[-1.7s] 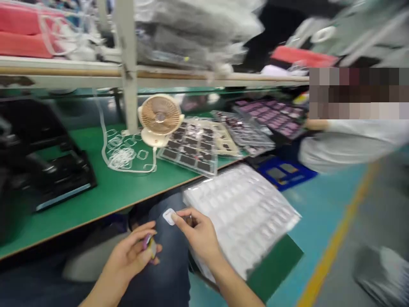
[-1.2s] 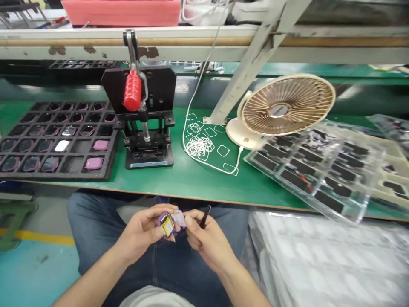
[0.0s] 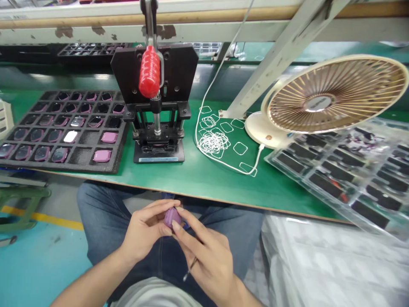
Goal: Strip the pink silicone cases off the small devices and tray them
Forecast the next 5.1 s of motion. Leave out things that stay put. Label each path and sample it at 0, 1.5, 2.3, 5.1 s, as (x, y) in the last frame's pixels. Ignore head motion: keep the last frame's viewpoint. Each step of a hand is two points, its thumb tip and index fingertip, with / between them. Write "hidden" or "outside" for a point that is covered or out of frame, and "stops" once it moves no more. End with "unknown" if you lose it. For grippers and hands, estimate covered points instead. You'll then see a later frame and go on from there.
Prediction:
black tweezers: (190, 270) (145, 124) hidden (234, 160)
press lever with red handle: (150, 72) (150, 89) (149, 73) (149, 73)
purple smartwatch body: (171, 218) (161, 162) (124, 172) hidden
pink watch back cover: (173, 217) (161, 161) (123, 170) hidden
smartwatch with pink back: hidden hidden (156, 141) (80, 156)
left hand: (173, 230)/(173, 204) (162, 164)/(166, 159) (127, 173)/(128, 165) (80, 128)/(75, 124)
right hand: (184, 235)/(174, 224) (136, 102)/(124, 65) (160, 145)/(154, 136) (244, 141)/(215, 154)

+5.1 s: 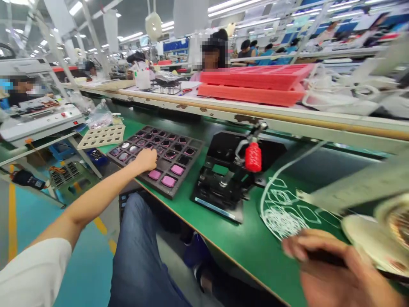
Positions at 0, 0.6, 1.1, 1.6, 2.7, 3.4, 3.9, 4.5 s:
black tweezers: (326, 258) outside outside outside outside outside hidden (263, 299)
purple smartwatch body: hidden (212, 242) (216, 255) (216, 254) (214, 270) (219, 293) (230, 284) (225, 252)
left hand: (160, 155)/(157, 151) (215, 242)/(216, 233) (225, 259)/(224, 250) (222, 260)/(223, 249) (208, 257)/(210, 253) (217, 282)/(216, 275) (224, 271)/(225, 263) (211, 247)/(212, 242)
right hand: (343, 245)/(299, 240) (250, 275)/(249, 271) (224, 283)/(223, 267) (224, 284)/(221, 270) outside outside unknown

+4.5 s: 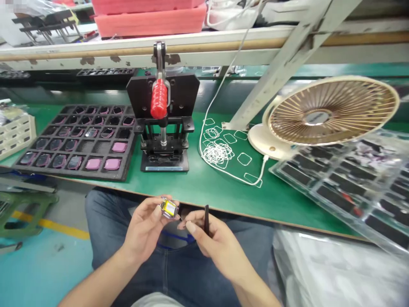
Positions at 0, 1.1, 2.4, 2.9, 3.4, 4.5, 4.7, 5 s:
black tweezers: (207, 220) (195, 222) outside outside outside (253, 290) (233, 289) (223, 289)
purple smartwatch body: (169, 207) (166, 216) hidden hidden (230, 277) (197, 247) (193, 244) (191, 244)
pink watch back cover: hidden hidden hidden hidden outside (213, 248) (201, 245) (195, 244)
left hand: (161, 208)/(162, 202) (166, 230)/(159, 214) unknown
right hand: (188, 222)/(183, 222) (172, 222)/(176, 227) outside unknown

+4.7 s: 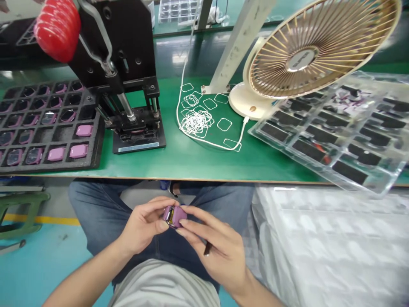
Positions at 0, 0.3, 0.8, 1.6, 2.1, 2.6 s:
black tweezers: (208, 248) (199, 250) (182, 251) (171, 231) (158, 184) (74, 68)
press lever with red handle: (58, 28) (58, 28) (58, 28) (58, 28) (58, 28) outside
purple smartwatch body: (171, 216) (169, 217) (168, 215) (161, 211) (139, 190) (132, 144)
pink watch back cover: (179, 216) (173, 216) (170, 214) (161, 209) (139, 188) (131, 143)
left hand: (169, 224)/(172, 202) (167, 229)/(170, 204) (166, 227)/(166, 203) (158, 210)/(156, 199) (130, 191)/(135, 183) (127, 146)/(134, 139)
right hand: (183, 229)/(181, 224) (180, 227)/(174, 223) (184, 227)/(169, 217) (164, 219)/(167, 225) (140, 180)/(153, 199) outside

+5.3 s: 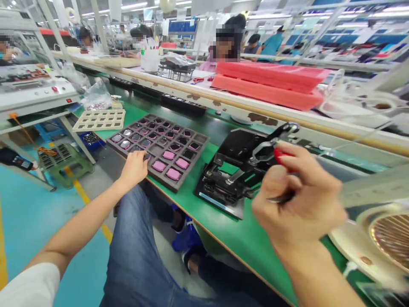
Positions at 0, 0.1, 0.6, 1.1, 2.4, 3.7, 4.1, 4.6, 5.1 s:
black tweezers: (280, 198) (269, 200) (296, 251) outside outside outside outside outside outside
press lever with red handle: (281, 156) (277, 158) (287, 163) stops
purple smartwatch body: (146, 157) (147, 157) (143, 153) (220, 247) (219, 249) (209, 256) (221, 284) (223, 280) (230, 288)
left hand: (146, 160)/(147, 154) (147, 160)/(147, 155) (143, 150)/(147, 146) (228, 248)/(220, 232) (231, 254)/(224, 241) (214, 259)/(207, 242) (220, 273)/(217, 265) (222, 269)/(221, 257) (230, 277)/(228, 267)
right hand: (275, 165)/(282, 152) (263, 174)/(270, 160) (349, 254)/(287, 240) (230, 269)/(232, 257) (225, 273)/(228, 263) outside outside outside outside

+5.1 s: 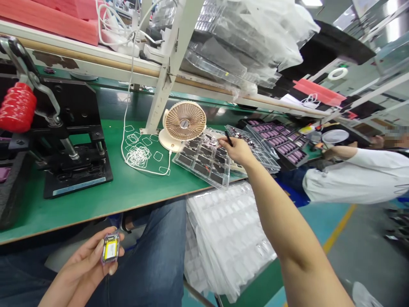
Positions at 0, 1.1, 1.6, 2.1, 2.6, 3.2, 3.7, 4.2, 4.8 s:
black tweezers: (229, 138) hidden (160, 211) (122, 226) (122, 240) (154, 258) (271, 251) (235, 240) (157, 229)
purple smartwatch body: (111, 248) (116, 248) (111, 225) (95, 229) (99, 229) (118, 240) (141, 251) (167, 258) (133, 253)
pink watch back cover: hidden hidden hidden hidden hidden hidden hidden (219, 238) (142, 239)
tiny watch component: hidden hidden (144, 223) (103, 240) hidden hidden hidden hidden hidden
left hand: (107, 240)/(113, 227) (111, 241)/(117, 229) (100, 223)/(107, 217) (88, 243)/(80, 224) (93, 242)/(88, 228) (113, 237)/(114, 226) (140, 249)/(138, 236) (169, 260)/(170, 247) (130, 253)/(139, 236)

